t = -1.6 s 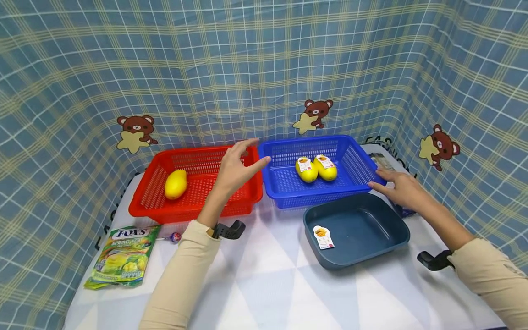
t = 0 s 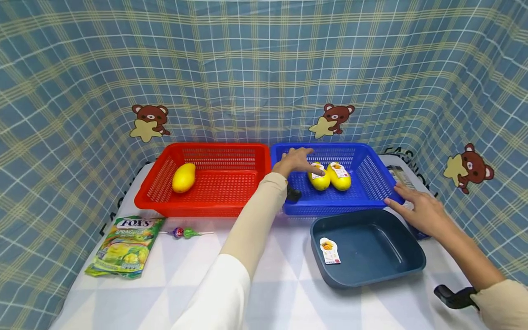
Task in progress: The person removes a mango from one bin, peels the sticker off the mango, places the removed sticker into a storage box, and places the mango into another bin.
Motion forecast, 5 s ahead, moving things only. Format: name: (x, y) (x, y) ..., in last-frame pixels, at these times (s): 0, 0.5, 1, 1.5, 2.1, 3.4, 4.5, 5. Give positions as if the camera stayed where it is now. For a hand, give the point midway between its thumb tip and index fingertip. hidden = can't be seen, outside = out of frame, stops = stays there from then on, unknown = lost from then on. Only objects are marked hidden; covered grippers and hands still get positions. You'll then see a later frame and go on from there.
yellow mango: (319, 178) (319, 178) (321, 177) (322, 178) (323, 168) (296, 176) (270, 225) (265, 242)
white mango label sticker: (318, 171) (318, 171) (321, 171) (322, 172) (321, 162) (291, 166) (265, 216) (261, 234)
left hand: (317, 161) (315, 173) (316, 174) (320, 177) (321, 166) (293, 172) (267, 223) (263, 241)

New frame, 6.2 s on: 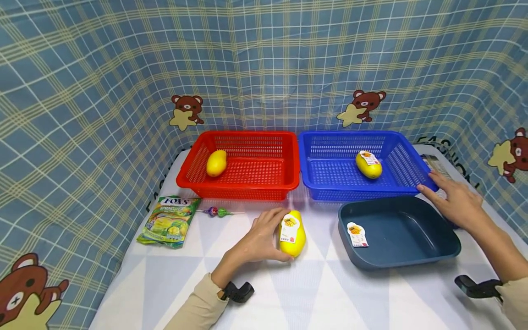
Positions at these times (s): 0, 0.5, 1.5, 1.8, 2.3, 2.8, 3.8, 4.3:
white mango label sticker: (290, 229) (289, 228) (290, 228) (289, 229) (313, 213) (369, 218) (378, 230) (375, 233)
right hand: (425, 179) (395, 189) (297, 221) (295, 223) (322, 209) (377, 211) (380, 225) (378, 228)

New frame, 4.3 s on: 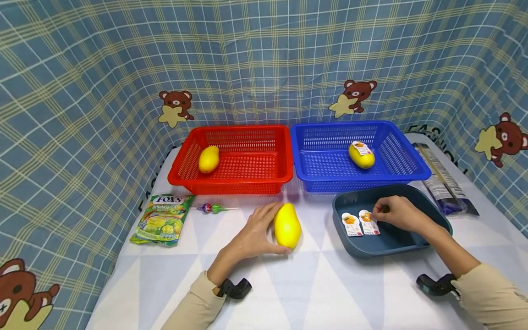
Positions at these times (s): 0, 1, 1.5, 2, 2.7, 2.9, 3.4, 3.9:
right hand: (371, 218) (367, 206) (345, 204) (319, 210) (297, 218) (293, 219) (290, 221) (285, 225)

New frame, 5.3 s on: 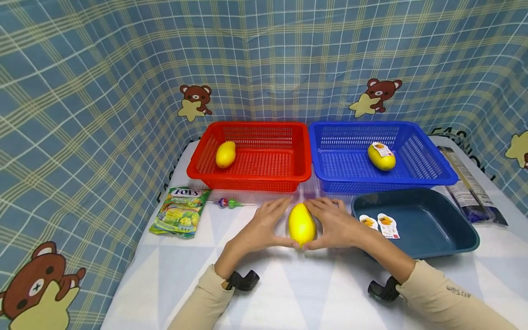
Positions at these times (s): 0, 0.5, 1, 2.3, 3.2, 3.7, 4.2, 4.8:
yellow mango: (302, 225) (301, 226) (301, 227) (287, 181) (260, 141) (249, 130) (242, 138) (242, 154)
left hand: (293, 219) (220, 167) (191, 168) stops
right hand: (301, 225) (300, 226) (300, 227) (288, 182) (259, 142) (247, 130) (240, 136) (240, 153)

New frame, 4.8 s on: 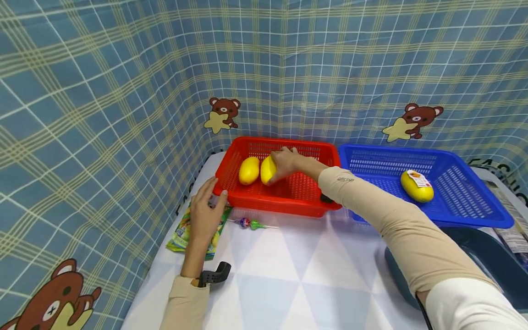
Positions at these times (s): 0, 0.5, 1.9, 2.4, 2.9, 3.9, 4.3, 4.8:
right hand: (266, 168) (268, 172) (328, 174) (361, 188) (388, 199) (433, 208) (459, 211) (486, 214)

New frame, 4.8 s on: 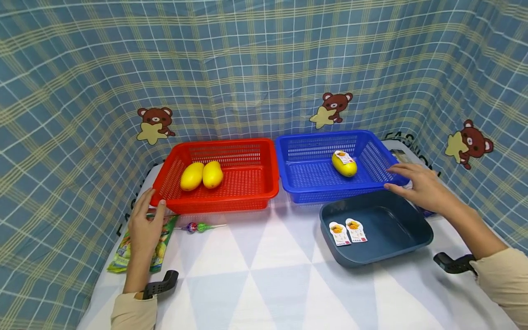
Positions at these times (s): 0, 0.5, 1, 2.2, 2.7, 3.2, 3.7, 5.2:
yellow mango: (344, 164) (344, 164) (344, 164) (344, 164) (344, 164) (344, 164) (344, 164) (325, 147)
left hand: (155, 195) (155, 195) (154, 195) (282, 150) (312, 132) (329, 133) (336, 157) (323, 145)
right hand: (385, 180) (397, 179) stops

